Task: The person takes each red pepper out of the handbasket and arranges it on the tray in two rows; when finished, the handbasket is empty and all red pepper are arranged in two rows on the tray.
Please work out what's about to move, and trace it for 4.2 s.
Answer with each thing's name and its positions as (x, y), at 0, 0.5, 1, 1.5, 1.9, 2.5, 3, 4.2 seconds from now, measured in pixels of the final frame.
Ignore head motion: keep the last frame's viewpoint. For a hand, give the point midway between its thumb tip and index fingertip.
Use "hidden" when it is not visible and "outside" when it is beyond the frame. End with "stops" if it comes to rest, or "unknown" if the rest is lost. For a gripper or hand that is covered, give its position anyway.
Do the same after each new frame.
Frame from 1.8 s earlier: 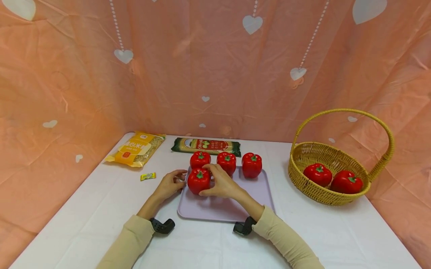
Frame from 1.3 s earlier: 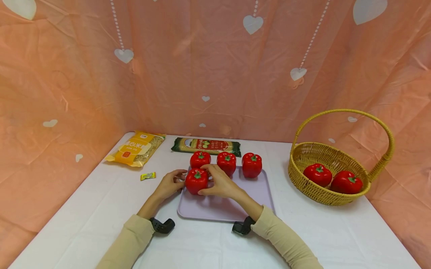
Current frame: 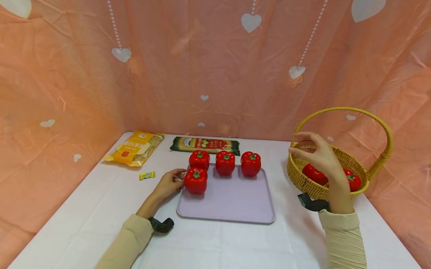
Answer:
red bell pepper: (315, 174) (315, 174) (315, 174) (315, 174) (315, 172) (316, 169) (311, 153) (241, 174)
right hand: (290, 143) (316, 142) (314, 152) (308, 162) (307, 167) (310, 165) (309, 149) (240, 169)

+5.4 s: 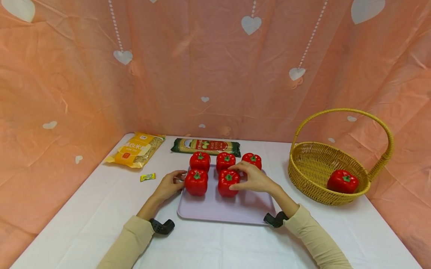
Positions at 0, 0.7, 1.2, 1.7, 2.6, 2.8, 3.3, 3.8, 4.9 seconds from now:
red bell pepper: (343, 182) (343, 182) (343, 182) (343, 182) (343, 182) (341, 180) (332, 169) (305, 157) (259, 179)
right hand: (226, 179) (229, 176) (267, 157) (312, 150) (327, 173) (332, 178) (330, 163) (305, 154) (257, 176)

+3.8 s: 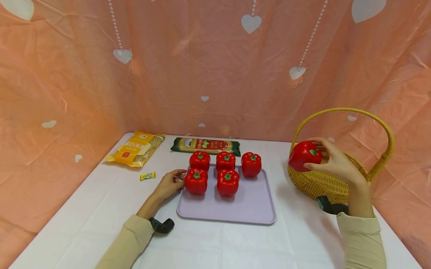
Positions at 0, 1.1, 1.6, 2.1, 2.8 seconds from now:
red bell pepper: (305, 156) (259, 178) (256, 181) stops
right hand: (305, 154) (257, 176) (254, 179) stops

